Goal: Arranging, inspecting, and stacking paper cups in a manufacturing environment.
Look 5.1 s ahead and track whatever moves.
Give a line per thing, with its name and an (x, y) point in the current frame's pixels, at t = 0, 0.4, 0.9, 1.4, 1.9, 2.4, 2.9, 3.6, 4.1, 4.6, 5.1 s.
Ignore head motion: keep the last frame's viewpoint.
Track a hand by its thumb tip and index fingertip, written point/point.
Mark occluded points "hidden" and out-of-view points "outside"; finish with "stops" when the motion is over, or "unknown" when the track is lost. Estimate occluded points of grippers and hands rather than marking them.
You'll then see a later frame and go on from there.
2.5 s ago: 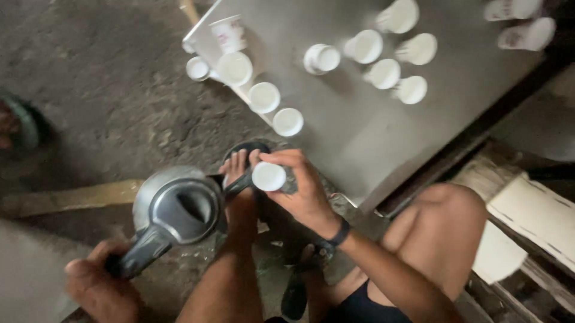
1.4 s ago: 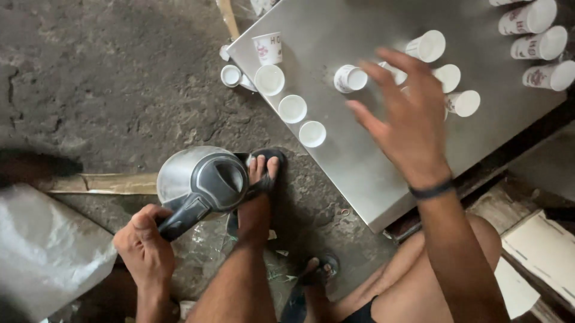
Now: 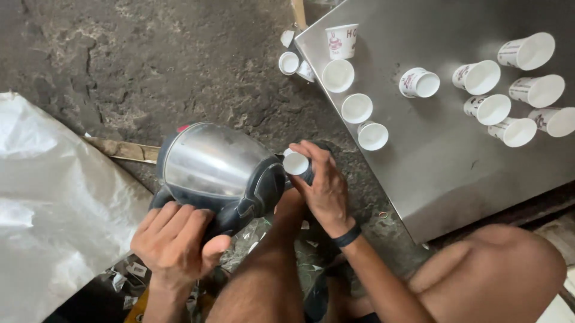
steel electric kettle: (218, 175) (213, 169) (221, 170) (240, 187) (230, 176) (231, 179) (228, 181) (230, 169) (244, 178) (246, 117) (244, 110)
white printed paper cup: (297, 163) (285, 152) (292, 153) (344, 181) (441, 129) stops
white printed paper cup: (419, 83) (419, 83) (419, 83) (419, 83) (419, 83) (445, 114) (298, 156) (298, 155) (324, 167) (434, 92) (426, 91)
left hand: (233, 232)/(207, 218) (259, 230)/(214, 218) (268, 240)/(223, 218) (165, 222)/(197, 222) (176, 208)/(198, 209) (181, 212)/(199, 219) (237, 234)/(216, 224) (272, 225)/(237, 218) (180, 222)/(202, 212) (184, 148)/(200, 152) (242, 148)/(227, 128)
right hand: (290, 172)/(305, 142) (279, 164)/(293, 123) (288, 165)/(301, 125) (332, 192)/(366, 164) (430, 139)/(467, 100) (426, 124)/(443, 86) (298, 168)/(306, 140) (300, 165)/(303, 138) (322, 179)/(333, 152) (416, 111)/(438, 74) (365, 89)/(377, 62)

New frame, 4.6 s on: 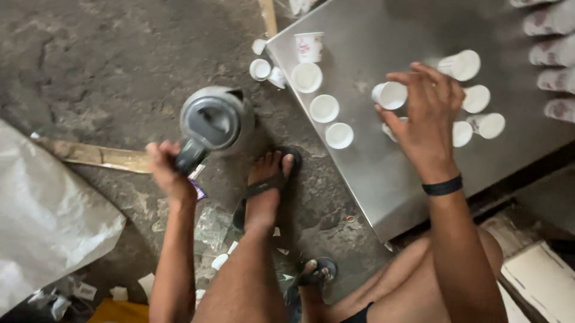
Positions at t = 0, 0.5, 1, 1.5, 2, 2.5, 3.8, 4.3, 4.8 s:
white printed paper cup: (308, 48) (308, 48) (308, 48) (308, 48) (308, 48) (308, 48) (308, 48) (312, 34) (185, 122)
white printed paper cup: (306, 77) (306, 77) (306, 77) (306, 77) (306, 77) (306, 77) (306, 77) (306, 77) (254, 120)
white printed paper cup: (277, 78) (277, 78) (277, 78) (277, 78) (264, 74) (257, 92) (237, 55) stops
left hand: (150, 150)/(167, 155) (214, 147)/(197, 126) (206, 178)/(160, 161) (137, 66)/(106, 51) (250, 71)/(259, 55) (282, 40)/(303, 33) (242, 13)/outside (299, 46)/(302, 29) (177, 134)/(178, 89)
right hand: (376, 112)/(392, 78) (331, 87)/(340, 61) (262, 88)/(260, 66) (230, 150)/(234, 113) (251, 110)/(258, 71) (251, 103)/(264, 88) (258, 90)/(262, 77) (289, 101)/(322, 59) (241, 139)/(234, 100)

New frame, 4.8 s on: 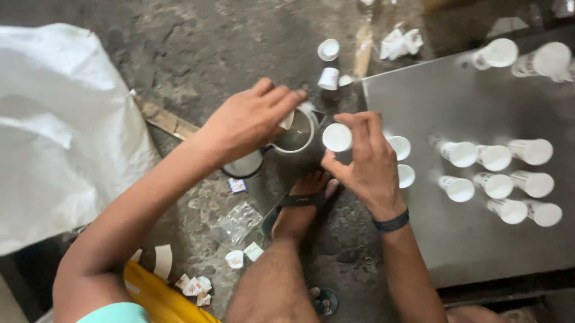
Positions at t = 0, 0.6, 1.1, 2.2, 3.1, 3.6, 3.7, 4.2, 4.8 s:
steel electric kettle: (291, 131) (291, 131) (291, 131) (291, 131) (291, 131) (291, 131) (287, 125) (274, 110) (241, 70)
white printed paper cup: (286, 119) (285, 142) hidden (312, 91) stops
white printed paper cup: (337, 137) (325, 154) (323, 148) (323, 148) (323, 148) (323, 148) (323, 148) hidden hidden
white printed paper cup: (399, 148) (399, 148) (399, 148) (298, 109) (318, 167) (336, 189) (342, 185) hidden hidden
white printed paper cup: (404, 176) (404, 176) (404, 176) (304, 135) (316, 140) (339, 170) (340, 167) hidden hidden
left hand: (278, 127)/(300, 92) (283, 157)/(295, 117) (327, 91)/(326, 59) (271, 122)/(288, 110) (268, 148)/(248, 91) (258, 151)/(231, 117) (255, 158)/(241, 127) (239, 145)/(233, 131) (222, 110)/(200, 92)
right hand: (330, 149)/(342, 115) (308, 167)/(329, 148) (333, 167)/(356, 147) (306, 151)/(297, 116) (303, 157)/(316, 135) (329, 178)/(342, 166) (328, 175)/(345, 160) (302, 160)/(314, 134) (304, 144)/(316, 133)

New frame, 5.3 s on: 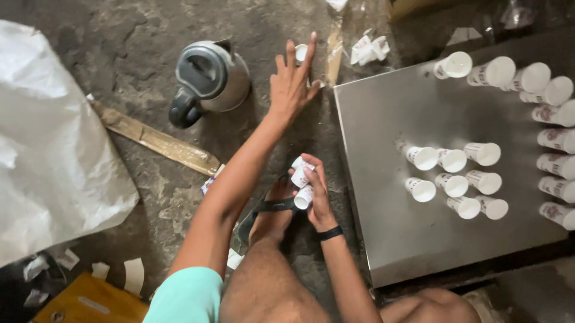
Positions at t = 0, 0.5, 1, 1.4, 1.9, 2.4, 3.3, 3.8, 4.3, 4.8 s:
white printed paper cup: (280, 122) (276, 145) hidden hidden hidden hidden hidden hidden hidden hidden
white printed paper cup: (301, 53) (280, 105) hidden hidden hidden hidden hidden hidden hidden hidden
bunch of white paper cups: (303, 179) (304, 166) (283, 168) (283, 184) (307, 193) (318, 204) (307, 229) (279, 236) (260, 233) (260, 228)
white printed paper cup: (453, 66) (453, 66) (453, 66) (453, 66) (453, 66) (453, 66) (433, 70) (299, 91) (155, 48) (182, 44)
left hand: (318, 85)/(310, 38) (286, 109)/(282, 95) (279, 151)/(276, 145) (281, 161)/(277, 158) (311, 175)/(303, 169) (325, 179)/(316, 168) (436, 84)/(445, 58) (308, 113)/(300, 81) (165, 70)/(153, 37) (183, 61)/(192, 34)
right hand: (307, 169)/(303, 158) (331, 151)/(304, 148) (306, 156)/(283, 146) (288, 180)/(285, 156) (310, 193)/(305, 169) (318, 203)/(320, 177) (313, 237)/(306, 196) (283, 246)/(270, 207) (265, 241)/(250, 213) (264, 235)/(251, 210)

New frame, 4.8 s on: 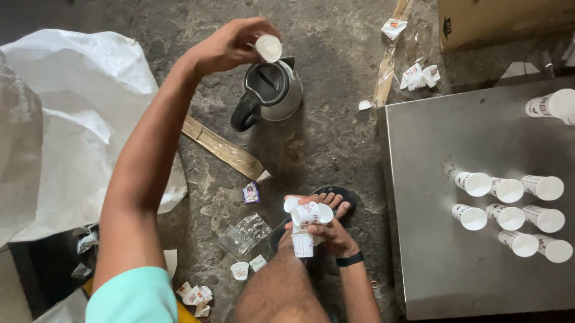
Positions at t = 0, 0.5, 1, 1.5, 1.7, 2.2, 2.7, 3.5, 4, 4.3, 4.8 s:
bunch of white paper cups: (306, 223) (305, 225) (305, 225) (305, 226) (306, 226) (305, 225) (318, 220) (338, 190) (434, 256) (464, 312) hidden
white printed paper cup: (267, 48) (260, 57) (264, 60) (266, 65) (259, 60) (249, 72) (347, 89) (308, 152) (294, 222) (227, 297) hidden
left hand: (267, 61)/(279, 38) (250, 62)/(269, 49) (259, 60)/(273, 52) (258, 73)/(279, 64) (249, 69)/(270, 59) (257, 84)/(240, 62) (352, 95)/(357, 80) (322, 137)/(318, 132) (312, 196)/(304, 181) (245, 253)/(239, 232) unknown
right hand: (312, 230)/(298, 206) (309, 231)/(294, 204) (307, 233)/(295, 206) (308, 234)/(296, 209) (307, 233)/(296, 211) (307, 233)/(295, 207) (321, 228)/(311, 201) (339, 186)/(329, 178) (449, 251)/(419, 228) (489, 301)/(418, 255) unknown

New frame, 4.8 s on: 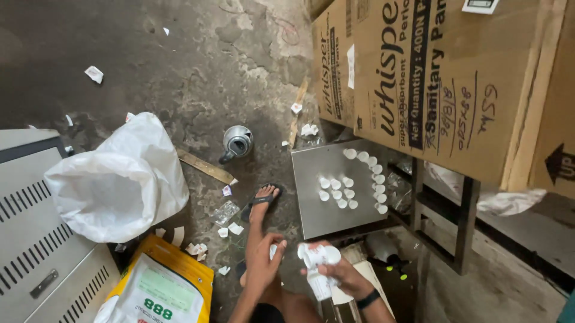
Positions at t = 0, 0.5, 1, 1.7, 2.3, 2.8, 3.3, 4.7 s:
bunch of white paper cups: (318, 266) (325, 263) outside outside outside outside outside outside
white printed paper cup: (273, 251) (289, 245) (315, 271) outside outside outside outside outside
left hand: (284, 243)/(282, 239) (297, 235)/(296, 238) (325, 262)/(317, 259) outside outside outside outside outside
right hand: (321, 268)/(309, 249) (323, 260)/(316, 252) outside/(340, 297) outside outside outside outside outside

